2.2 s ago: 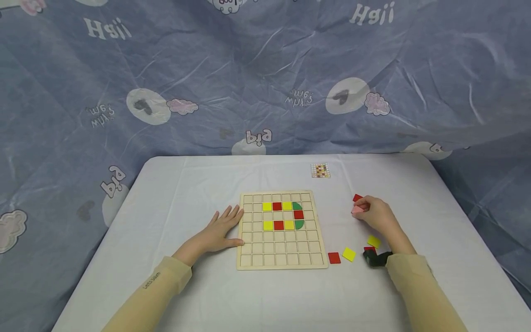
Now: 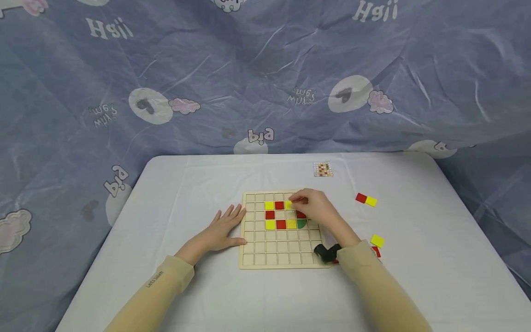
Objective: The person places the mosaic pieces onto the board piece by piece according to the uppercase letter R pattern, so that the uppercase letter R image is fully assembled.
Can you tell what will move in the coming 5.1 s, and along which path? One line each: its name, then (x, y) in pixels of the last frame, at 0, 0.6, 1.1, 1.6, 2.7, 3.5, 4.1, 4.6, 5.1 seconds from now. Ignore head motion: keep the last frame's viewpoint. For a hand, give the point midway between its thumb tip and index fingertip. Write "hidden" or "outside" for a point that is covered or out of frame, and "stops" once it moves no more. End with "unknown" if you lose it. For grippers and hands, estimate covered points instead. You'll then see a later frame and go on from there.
red square tile: (361, 198) (361, 198) (361, 197) (362, 198) (291, 223) (271, 235) stops
right hand: (297, 204) (361, 193) (367, 199) (367, 200) (299, 221) (277, 234) (289, 228) (342, 231) (353, 254)

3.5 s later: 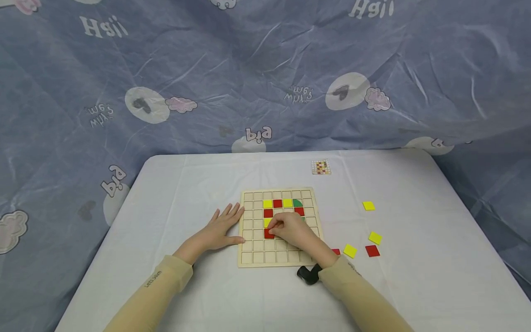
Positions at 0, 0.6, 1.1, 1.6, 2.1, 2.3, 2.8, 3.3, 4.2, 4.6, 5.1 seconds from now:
yellow square tile: (350, 251) (350, 251) (350, 251) (349, 250) (349, 250) (344, 243) (307, 231) (272, 240) (269, 245) stops
right hand: (274, 233) (287, 226) (340, 229) (351, 252) (352, 254) (348, 247) (314, 231) (278, 240) (275, 244) (288, 241) (333, 249)

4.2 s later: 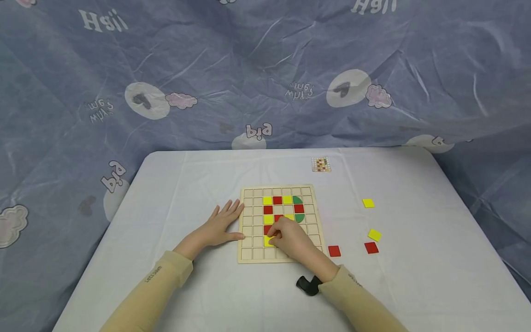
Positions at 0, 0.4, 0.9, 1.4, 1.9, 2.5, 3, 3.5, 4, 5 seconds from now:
red square tile: (334, 251) (334, 251) (334, 251) (334, 249) (332, 246) (296, 239) (270, 250) stops
right hand: (274, 241) (288, 237) (333, 246) (338, 254) (335, 249) (301, 242) (276, 252) (273, 253) (293, 240) (379, 236)

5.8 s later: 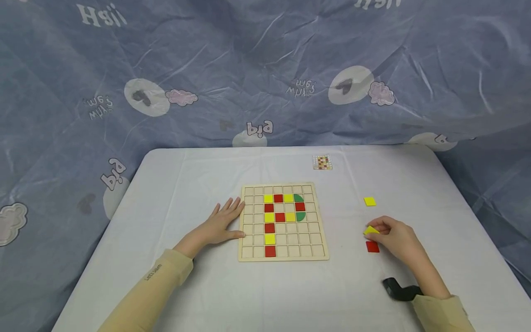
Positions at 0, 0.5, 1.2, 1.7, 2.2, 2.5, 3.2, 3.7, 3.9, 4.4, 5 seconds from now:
yellow square tile: (371, 231) (334, 221) (285, 224) (281, 228) stops
red square tile: (373, 246) (373, 246) (373, 246) (373, 246) (373, 246) (373, 246) (373, 246) (373, 246) (373, 245) (373, 245) (331, 225)
right hand: (375, 233) (340, 223) (291, 225) (285, 227) (286, 228) (290, 226) (352, 223) (374, 243) (375, 247) (374, 247) (337, 227)

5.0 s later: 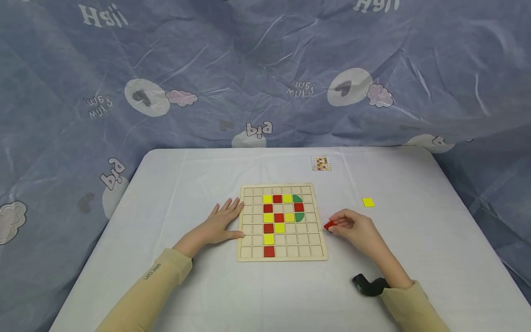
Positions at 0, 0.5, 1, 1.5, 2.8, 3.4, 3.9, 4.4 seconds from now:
red square tile: (329, 225) (296, 233) (292, 238) stops
yellow square tile: (368, 202) (368, 202) (368, 202) (368, 202) (368, 205) (314, 234) (304, 250) (304, 250)
right hand: (336, 227) (303, 232) (296, 239) (297, 236) (368, 207) (320, 236) (311, 250) (310, 251)

